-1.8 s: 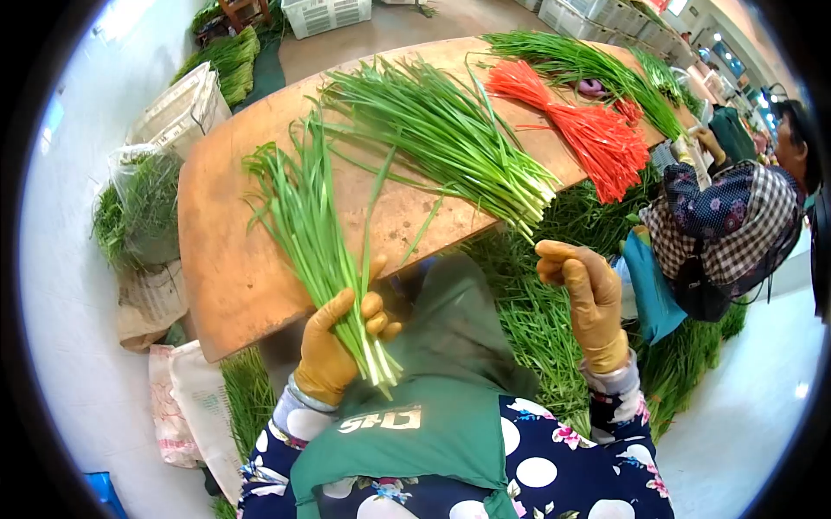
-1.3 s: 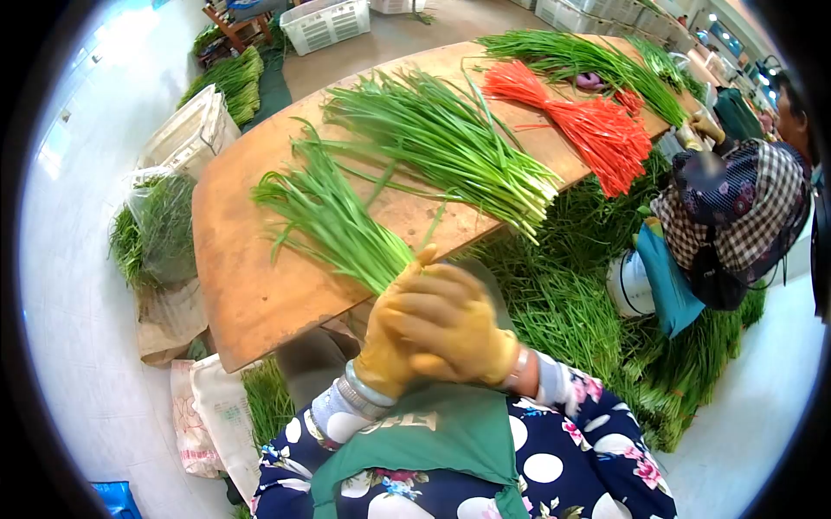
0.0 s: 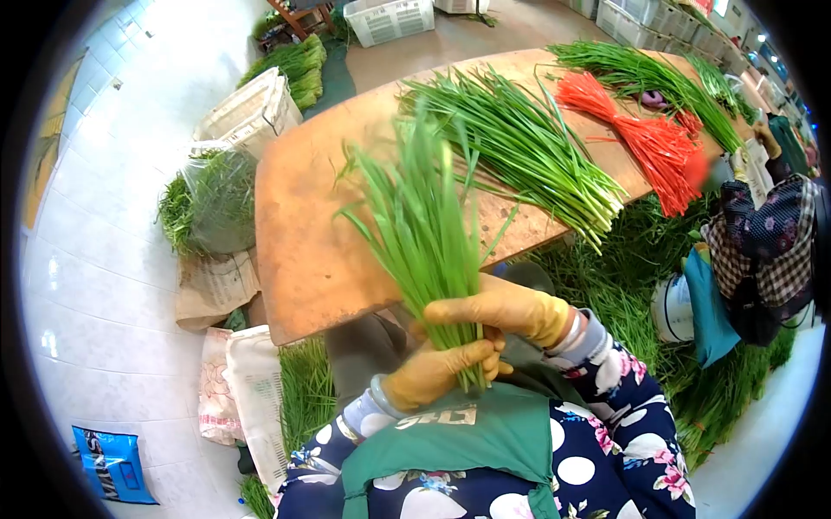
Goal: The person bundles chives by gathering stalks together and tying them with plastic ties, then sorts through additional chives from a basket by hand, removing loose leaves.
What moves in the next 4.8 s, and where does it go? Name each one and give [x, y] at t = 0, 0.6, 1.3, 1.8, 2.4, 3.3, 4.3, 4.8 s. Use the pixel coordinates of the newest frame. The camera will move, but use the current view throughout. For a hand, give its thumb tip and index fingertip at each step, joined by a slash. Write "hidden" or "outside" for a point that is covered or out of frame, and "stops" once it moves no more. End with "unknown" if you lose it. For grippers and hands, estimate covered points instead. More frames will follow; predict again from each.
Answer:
bunch of green chives: [431, 253] [224, 182] [375, 239] [382, 258] [413, 252] [407, 251] [382, 267] [418, 260]
few chive stalks: hidden hidden [524, 168] [485, 213] [477, 228] [483, 220] [474, 213] [469, 266]
left hand: [484, 342]/[494, 342] [411, 238]/[412, 221] [415, 273]/[438, 264] [445, 293]/[464, 284] [474, 297]/[488, 289] [447, 285]/[472, 272] [442, 300]/[457, 289] [489, 304]/[493, 291]
right hand: [434, 308]/[421, 306] [280, 257]/[264, 211] [567, 193]/[588, 190] [540, 281]/[542, 283] [493, 318]/[505, 299] [590, 306]/[601, 278] [500, 274]/[505, 288] [524, 314]/[517, 321]

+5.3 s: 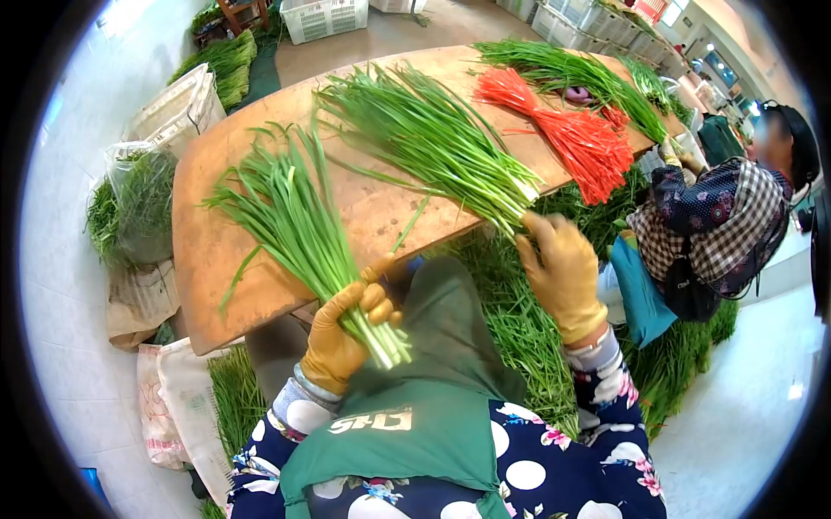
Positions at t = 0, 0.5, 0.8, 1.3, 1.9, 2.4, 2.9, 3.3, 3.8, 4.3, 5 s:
bunch of green chives: [309, 247] [293, 264] [314, 263] [314, 250] [268, 249] [333, 254] [299, 258] [282, 251] [350, 254] [363, 255] [343, 254]
few chive stalks: hidden [401, 193] [375, 263] hidden hidden hidden hidden hidden hidden hidden hidden
few chive stalks: hidden hidden hidden hidden hidden hidden hidden [427, 173] [415, 254] [412, 265] hidden
left hand: [355, 284]/[384, 262] [351, 299]/[369, 282] [376, 300]/[391, 287] [346, 276]/[361, 265] [304, 271]/[323, 254] [387, 297]/[400, 284] [322, 287]/[338, 271] [321, 281]/[343, 264] [415, 302]/[421, 292] [419, 303]/[421, 292] [394, 307]/[408, 286]
right hand: [521, 244]/[531, 218] [471, 240]/[461, 270] [430, 320]/[425, 342] [435, 345]/[442, 338] [521, 174]/[524, 182] [421, 341]/[421, 340] [426, 341]/[435, 341] [492, 216]/[510, 215] [440, 331]/[441, 344] [518, 342]/[526, 342] [538, 346]/[546, 345]

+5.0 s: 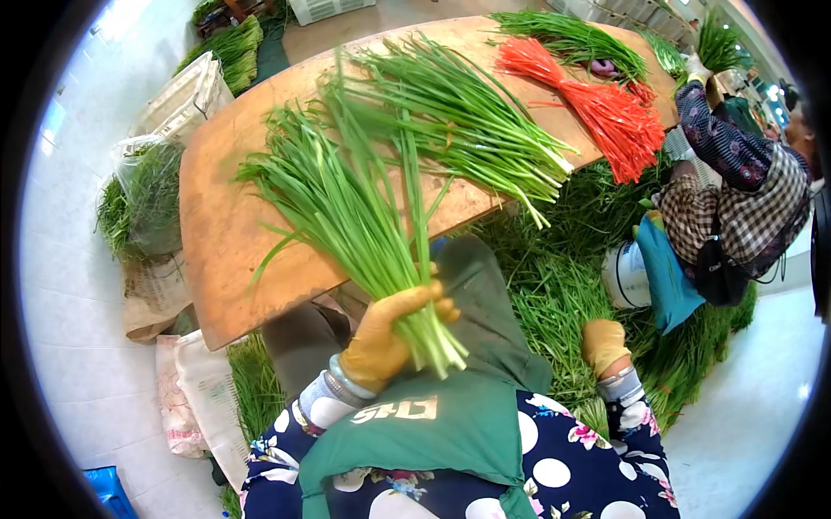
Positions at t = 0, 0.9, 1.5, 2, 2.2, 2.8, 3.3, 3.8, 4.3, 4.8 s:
bunch of green chives: [364, 236] [283, 243] [315, 274] [309, 285] [300, 281] [306, 282] [294, 267] [261, 267] [293, 277] [331, 265]
few chive stalks: hidden hidden [399, 220] [399, 220] [399, 220] [399, 220] [399, 220] [399, 220] [401, 217] [417, 248]
left hand: [421, 293]/[435, 269] [305, 270]/[329, 256] [383, 317]/[399, 306] [369, 322]/[382, 307] [365, 321]/[377, 303] [355, 327]/[376, 294] [318, 317]/[355, 286] [288, 307]/[310, 279] [342, 318]/[356, 296] [405, 306]/[417, 301]
right hand: [568, 330]/[575, 329] [532, 200]/[517, 213] [433, 349]/[422, 333] [471, 334]/[469, 318] [402, 355]/[419, 349] [394, 356]/[408, 354] [496, 254]/[489, 228] [566, 320]/[566, 310] [460, 255]/[475, 251] [433, 322]/[436, 323]

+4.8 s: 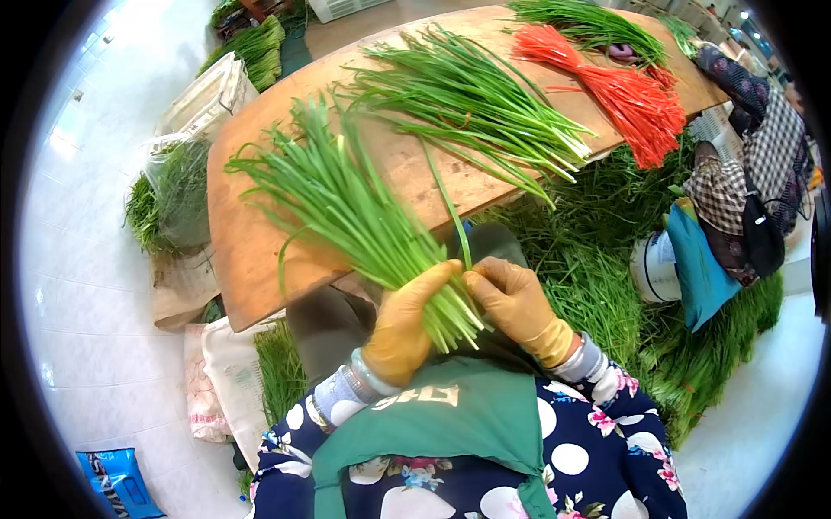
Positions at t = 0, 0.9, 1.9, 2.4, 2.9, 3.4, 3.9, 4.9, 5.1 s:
bunch of green chives: [364, 227] [347, 234] [348, 225] [378, 216] [377, 216] [366, 235] [357, 222] [360, 223] [363, 230]
few chive stalks: [451, 208] [457, 223] hidden hidden hidden hidden hidden hidden hidden
few chive stalks: hidden hidden [450, 199] [461, 228] [455, 237] hidden hidden hidden hidden
left hand: [438, 269]/[451, 266] [395, 268]/[407, 246] [403, 270]/[415, 250] [450, 266]/[456, 258] [444, 264]/[451, 258] [424, 274]/[439, 256] [415, 283]/[428, 260] [425, 285]/[428, 267] [423, 293]/[428, 264]
right hand: [468, 288]/[471, 291] [497, 256]/[490, 282] [505, 252]/[515, 249] [484, 292]/[477, 283] [572, 310]/[578, 303] [463, 309]/[471, 311] [473, 254]/[472, 256] [533, 305]/[517, 280] [534, 294]/[526, 276]

